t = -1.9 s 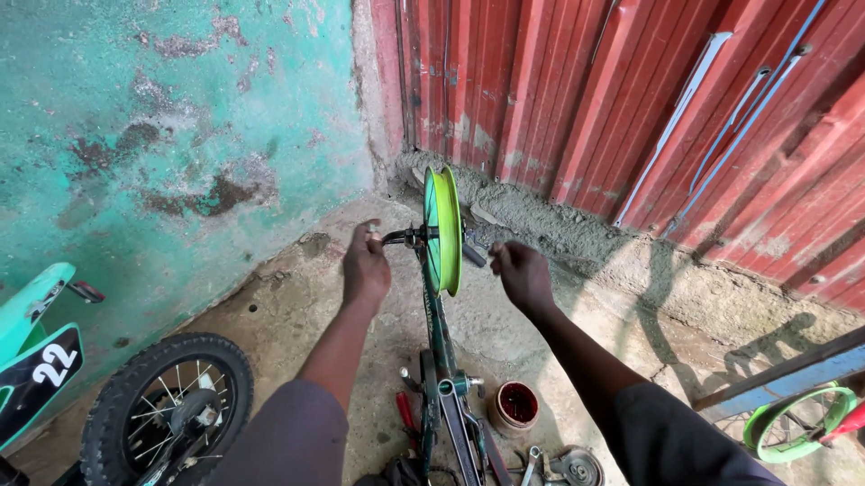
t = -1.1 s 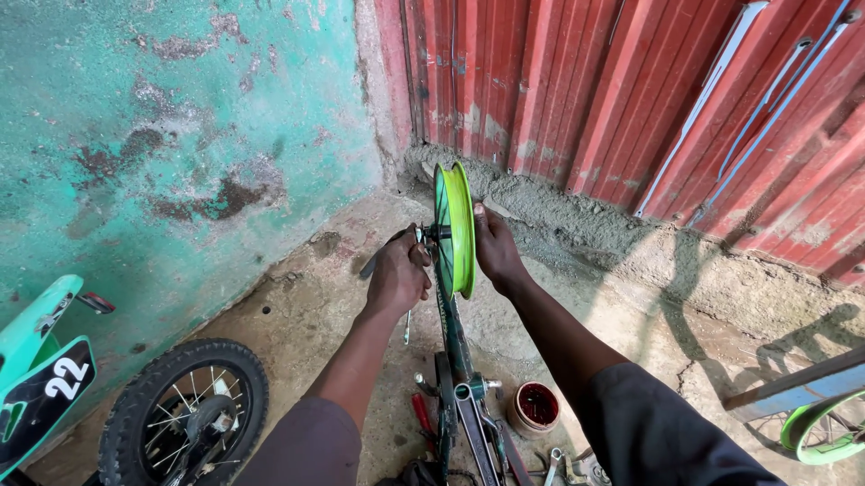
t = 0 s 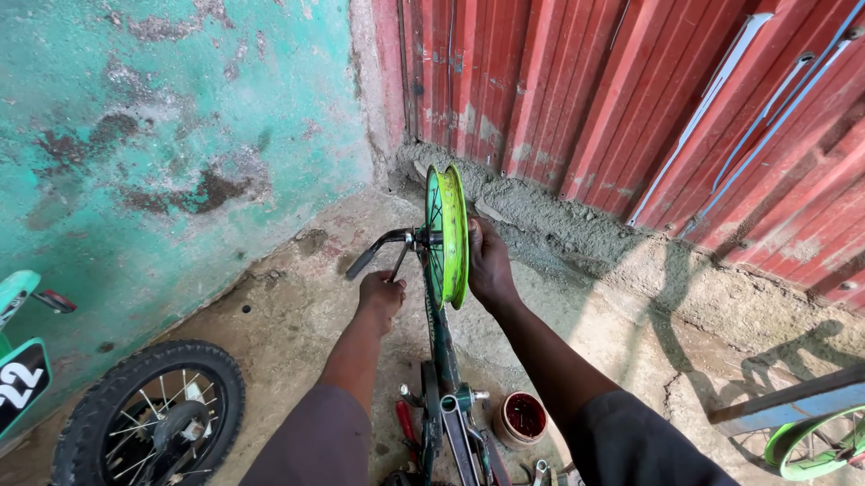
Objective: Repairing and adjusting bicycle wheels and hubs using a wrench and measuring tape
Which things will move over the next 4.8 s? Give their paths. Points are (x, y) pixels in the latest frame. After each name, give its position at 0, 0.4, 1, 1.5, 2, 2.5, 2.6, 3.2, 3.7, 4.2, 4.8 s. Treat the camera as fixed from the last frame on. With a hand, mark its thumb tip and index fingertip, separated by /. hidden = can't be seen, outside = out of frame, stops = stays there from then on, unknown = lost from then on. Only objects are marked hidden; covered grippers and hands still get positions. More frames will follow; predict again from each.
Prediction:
small silver combination wrench: (397, 265) (392, 252) (394, 249) (399, 237) (391, 213) (380, 184) (380, 176) (381, 175) (272, 139) (271, 442) (315, 374)
left hand: (401, 279)/(395, 274) (383, 248)/(384, 247) (388, 242)/(395, 246) (392, 213)/(391, 222) (404, 192)/(405, 204) (398, 174)/(397, 189) (395, 175)/(392, 188) (403, 175)/(400, 181) (275, 153)/(296, 163) (302, 409)/(313, 469) (336, 369)/(336, 403)
right hand: (470, 222)/(451, 226) (469, 220)/(451, 221) (468, 220)/(449, 219) (468, 217)/(450, 220) (457, 213)/(441, 218) (458, 215)/(442, 219) (457, 215)/(441, 221) (457, 212)/(440, 214) (457, 157)/(450, 169) (429, 248)/(458, 221) (421, 253)/(427, 276)

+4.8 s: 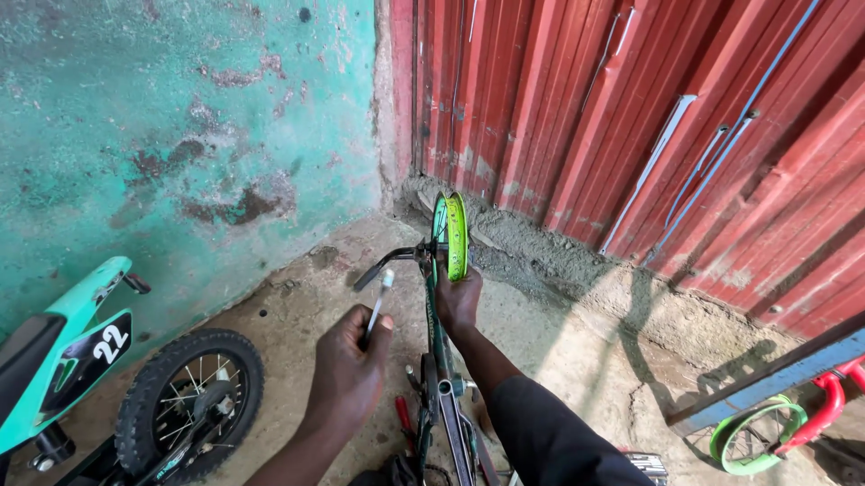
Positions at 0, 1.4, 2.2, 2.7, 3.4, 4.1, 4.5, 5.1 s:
small silver combination wrench: (373, 319) (378, 331) (386, 342) (399, 343) (402, 347) (388, 344) (385, 341) (372, 342)
lime green spoked wheel rim: (451, 239) (460, 244) (472, 251) (475, 246) (459, 241) (464, 252) (462, 251) (457, 251)
left hand: (387, 317)/(386, 340) (394, 330)/(383, 355) (396, 349)/(386, 369) (410, 347)/(399, 366) (413, 350)/(400, 367) (394, 355)/(389, 368) (389, 353)/(384, 368) (380, 349)/(370, 361)
right hand: (437, 254)/(441, 273) (456, 248)/(455, 262) (473, 342)/(492, 357) (459, 275)/(471, 268) (439, 261)/(445, 268) (472, 263)/(460, 269) (466, 325)/(472, 328) (476, 263)/(481, 264)

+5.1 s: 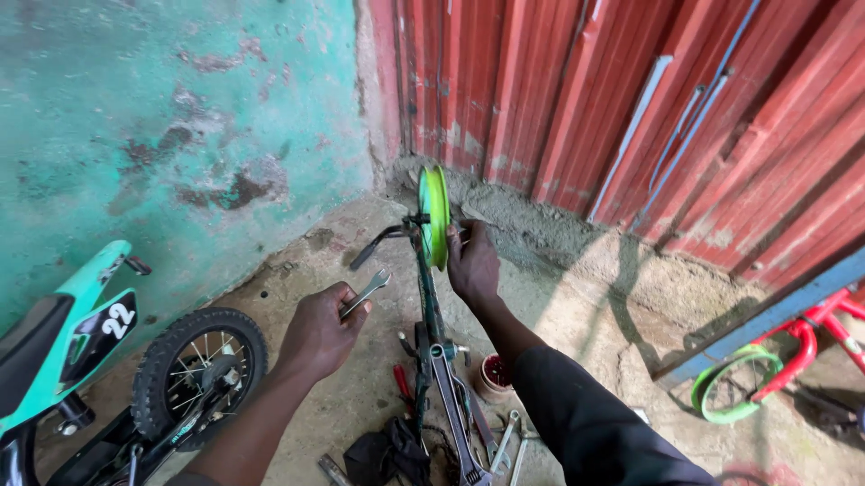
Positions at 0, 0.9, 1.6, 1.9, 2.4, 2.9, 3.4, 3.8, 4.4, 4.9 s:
small silver combination wrench: (355, 302) hidden outside outside outside outside hidden hidden hidden hidden
green wheel rim with red rim tape: outside outside outside outside outside outside outside outside (644, 430) (434, 317)
large steel adjustable wrench: (456, 418) (456, 418) (453, 401) (452, 396) outside outside stops
left hand: (364, 309)/(356, 321) (426, 384)/(414, 386) (389, 428)/(382, 414) (391, 407)/(389, 391) (388, 397)/(388, 385) (402, 403)/(395, 405) (549, 382)/(547, 379) outside (584, 398)/(576, 396) (397, 328)/(390, 317)
right hand: (454, 229)/(461, 231) (465, 444)/(467, 450) (458, 452)/(467, 453) (445, 436)/(469, 420) (426, 462)/(442, 477) (473, 386)/(473, 378) (629, 336)/(624, 342) outside (666, 422)/(670, 439) (445, 296)/(451, 325)

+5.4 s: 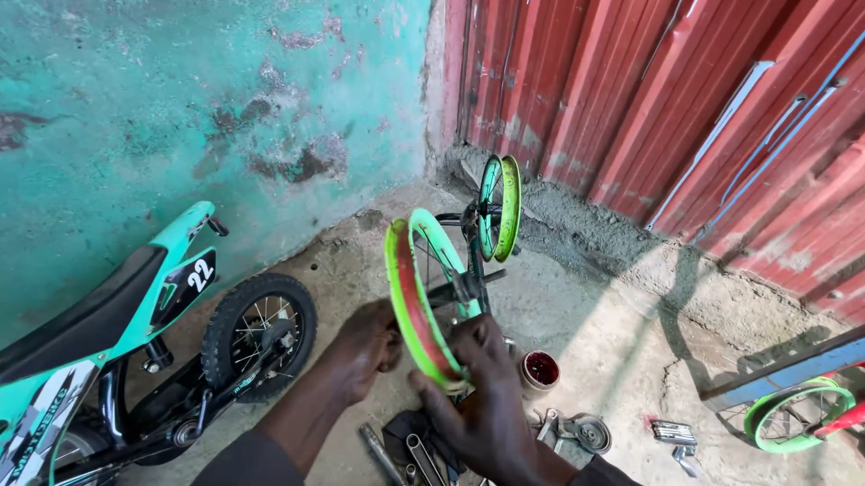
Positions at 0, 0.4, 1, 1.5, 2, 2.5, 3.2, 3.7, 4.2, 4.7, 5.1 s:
green wheel rim with red rim tape: (435, 300) (452, 312) (493, 291) (496, 288) (504, 286) (534, 307) (533, 285) (518, 288) (524, 300) stops
left hand: (401, 308)/(402, 330) (399, 275)/(418, 288) (433, 270)/(437, 281) (428, 264)/(436, 276) (420, 265)/(433, 278) (477, 307)/(481, 293) (449, 285)/(449, 281) (434, 278)/(438, 279) (446, 291)/(447, 292) (447, 296)/(449, 293) (449, 298)/(453, 296)
right hand: (419, 374)/(440, 364) (508, 288)/(516, 323) (583, 283)/(519, 354) (597, 292)/(514, 352) (560, 275)/(505, 332) (532, 297)/(515, 306) (556, 285)/(536, 291) (542, 283)/(540, 265) (564, 277)/(553, 258) (569, 275)/(557, 256) (571, 275)/(561, 258)

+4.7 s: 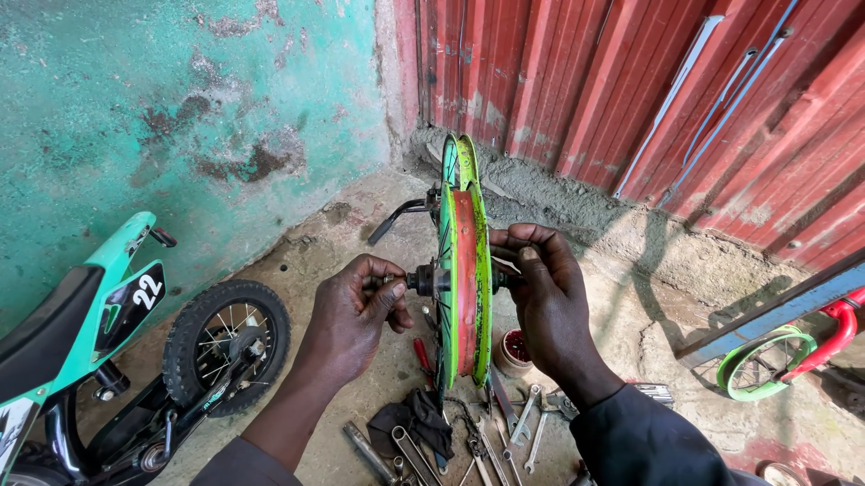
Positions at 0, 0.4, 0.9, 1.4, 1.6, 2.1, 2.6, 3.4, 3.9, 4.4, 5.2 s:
green wheel rim with red rim tape: (465, 283) (470, 284) (470, 284) (470, 286) (470, 286) (471, 286) (471, 287) (433, 305) (422, 306) (425, 301) (404, 297)
left hand: (401, 284)/(403, 281) (403, 286)/(407, 283) (403, 287)/(407, 284) (406, 289)/(408, 286) (406, 287)/(408, 285) (411, 294)/(411, 278) (413, 300)/(413, 282) (446, 319)/(434, 303) (433, 289)/(419, 300) (421, 287)/(405, 318) (403, 286)/(387, 322)
right hand: (522, 249)/(509, 230) (525, 248)/(514, 233) (525, 245)/(514, 233) (524, 242)/(512, 233) (525, 241)/(511, 233) (526, 241)/(512, 233) (526, 240)/(512, 233) (522, 252)/(494, 232) (455, 289)/(453, 267) (459, 287)/(461, 280) (457, 289)/(459, 295)

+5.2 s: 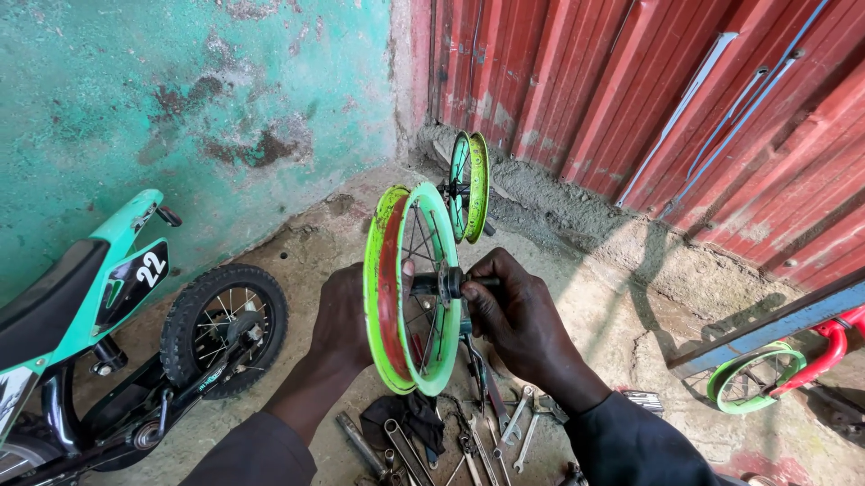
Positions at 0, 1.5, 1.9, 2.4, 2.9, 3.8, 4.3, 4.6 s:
green wheel rim with red rim tape: (414, 289) (444, 448) (448, 456) (431, 465) (430, 447) (434, 444) (425, 423) (422, 418)
adjustable wrench with brown handle: (493, 398) hidden (496, 400) (512, 392) (507, 390) (488, 405) (484, 420) (469, 425)
left hand: (413, 278)/(394, 313) (464, 447)/(448, 416) (458, 455)/(447, 437) (433, 461)/(427, 443) (416, 431)/(422, 421) (417, 421)/(434, 414) (439, 432)/(438, 395) (431, 430)/(429, 387)
right hand: (467, 284)/(468, 290) (471, 398)/(472, 395) (497, 413)/(505, 409) (504, 405)/(517, 402) (517, 370)/(514, 374) (493, 385)/(492, 393) (485, 408)/(476, 413) (475, 412)/(485, 442)

